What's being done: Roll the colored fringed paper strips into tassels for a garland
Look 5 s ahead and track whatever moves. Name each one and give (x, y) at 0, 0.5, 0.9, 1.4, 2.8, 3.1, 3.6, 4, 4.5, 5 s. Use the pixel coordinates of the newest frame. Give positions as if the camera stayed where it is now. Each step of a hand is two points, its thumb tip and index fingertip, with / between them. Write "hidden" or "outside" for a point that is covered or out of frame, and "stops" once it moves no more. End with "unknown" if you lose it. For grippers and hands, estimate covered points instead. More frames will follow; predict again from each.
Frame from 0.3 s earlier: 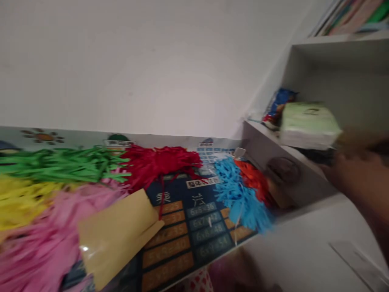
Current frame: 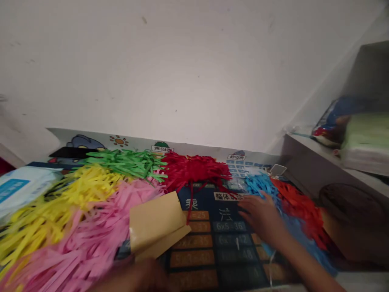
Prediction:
tan glossy packet: (157, 225) (159, 229) (148, 190) (146, 167) stops
red fringed paper sheet: hidden (193, 170) (196, 168) (201, 172) (199, 231) (196, 241) (200, 242) (197, 235) (197, 237) (203, 234)
left hand: (175, 233)/(173, 221) (153, 216)/(152, 203) (146, 164)/(144, 167) (191, 167)/(198, 161) (191, 255)/(202, 238) (176, 233)/(189, 226) (194, 267)/(204, 256) (188, 229)/(185, 240) (186, 228)/(185, 230) (192, 248)/(191, 244)
right hand: (239, 208)/(236, 206) (201, 177)/(199, 178) (205, 172)/(203, 172) (213, 168)/(209, 167) (209, 241)/(208, 220) (219, 246)/(207, 246) (216, 257)/(206, 254) (209, 231)/(210, 235) (209, 231)/(210, 235) (220, 236)/(214, 224)

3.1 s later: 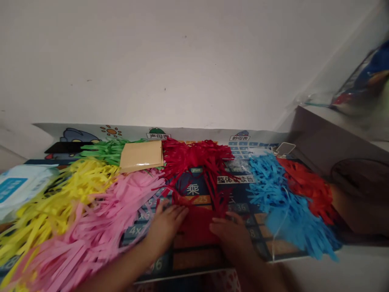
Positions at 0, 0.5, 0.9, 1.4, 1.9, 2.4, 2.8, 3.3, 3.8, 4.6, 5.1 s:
red fringed paper sheet: (197, 225) (201, 226) (199, 219) (199, 220) (204, 218) (206, 214) (195, 214) (205, 217) (207, 220) (198, 223) (202, 222)
left hand: (178, 218)/(190, 211) (196, 248)/(206, 237) (189, 214)/(187, 223) (188, 213)/(187, 215) (194, 231)/(193, 226) (190, 219)/(192, 221) (186, 219)/(193, 219) (185, 225)/(193, 222) (189, 227)/(194, 224) (186, 218)/(182, 226) (189, 223)/(192, 224)
right hand: (220, 229)/(208, 229) (218, 239)/(207, 236) (211, 214)/(211, 218) (210, 214)/(211, 217) (222, 219)/(215, 208) (229, 209)/(223, 209) (205, 220)/(200, 214) (253, 208)/(240, 197) (232, 223)/(224, 219) (210, 217)/(215, 223) (217, 221)/(215, 219)

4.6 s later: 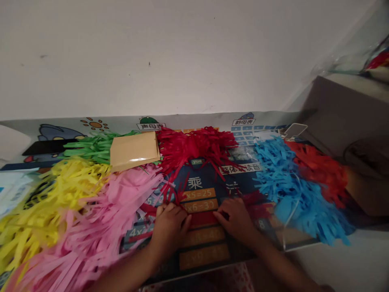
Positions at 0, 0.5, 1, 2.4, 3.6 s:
red fringed paper sheet: (202, 218) (207, 218) (200, 216) (200, 214) (209, 210)
left hand: (189, 215)/(186, 223) (193, 220)/(196, 221) (192, 216)/(195, 220) (195, 212)/(199, 216) (205, 214)/(204, 215)
right hand: (215, 211)/(220, 217) (223, 216)/(221, 214) (209, 218)/(211, 216) (207, 213)/(210, 210) (213, 210)/(214, 214)

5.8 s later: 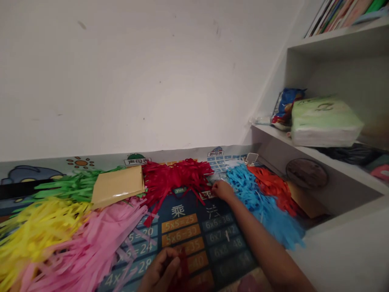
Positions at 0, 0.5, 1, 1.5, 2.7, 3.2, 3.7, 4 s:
red fringed paper sheet: (182, 266) (183, 270) (185, 281) (188, 279) (191, 270) (186, 282) outside outside
white string: (263, 227) (263, 227) (263, 227) (263, 227) (263, 227) (263, 220) (226, 210) (174, 252)
left hand: (179, 257)/(179, 267) (179, 258)/(182, 261) (183, 270)/(187, 269) (189, 272)/(191, 271) (189, 265)/(191, 269) unknown
right hand: (214, 185)/(215, 185) (185, 259)/(185, 255) (188, 264)/(187, 266) (191, 268)/(192, 272) (195, 262)/(195, 263) (262, 188)/(264, 192) (227, 213)/(226, 218) (179, 253)/(180, 259)

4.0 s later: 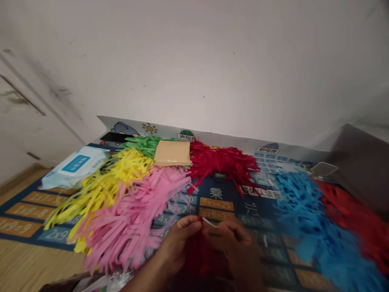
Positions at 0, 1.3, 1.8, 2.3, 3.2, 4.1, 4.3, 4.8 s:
red fringed paper sheet: (198, 251) (203, 265) (159, 285) hidden hidden hidden hidden hidden
pink fringed paper sheet: hidden hidden hidden (160, 199) (219, 222) (219, 227) (221, 228) (212, 225)
white string: (210, 222) (203, 227) hidden hidden (315, 250) stops
left hand: (203, 226)/(199, 221) (209, 239)/(199, 235) outside (174, 191)/(176, 191) (218, 245)/(222, 243) (204, 234)/(210, 231) (205, 237)/(210, 232) (184, 225)/(193, 217)
right hand: (219, 227)/(217, 232) (209, 235)/(206, 231) unknown

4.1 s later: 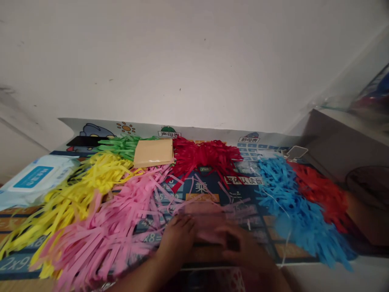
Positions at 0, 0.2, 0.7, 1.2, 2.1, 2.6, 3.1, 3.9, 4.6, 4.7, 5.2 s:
pink fringed paper sheet: (205, 221) (207, 221) (198, 220) (201, 218) (199, 214) (200, 215) (201, 215) (209, 214) (202, 211) stops
left hand: (191, 230)/(197, 225) (192, 232)/(198, 226) (168, 225)/(179, 216) (188, 227)/(194, 225) (186, 208)/(189, 197) (186, 208)/(190, 196) (186, 208)/(189, 195) (192, 217)/(194, 216) (189, 214)/(193, 216) (190, 211)/(192, 213) (188, 204)/(186, 207)
right hand: (227, 245)/(220, 229) (248, 220)/(248, 211) (216, 226)/(209, 226) (217, 222)/(213, 224) (211, 210)/(212, 213) (212, 210)/(214, 215) (211, 210)/(213, 215) (224, 222)/(216, 214) (214, 217)/(213, 218) (215, 212)/(215, 215) (216, 205)/(219, 210)

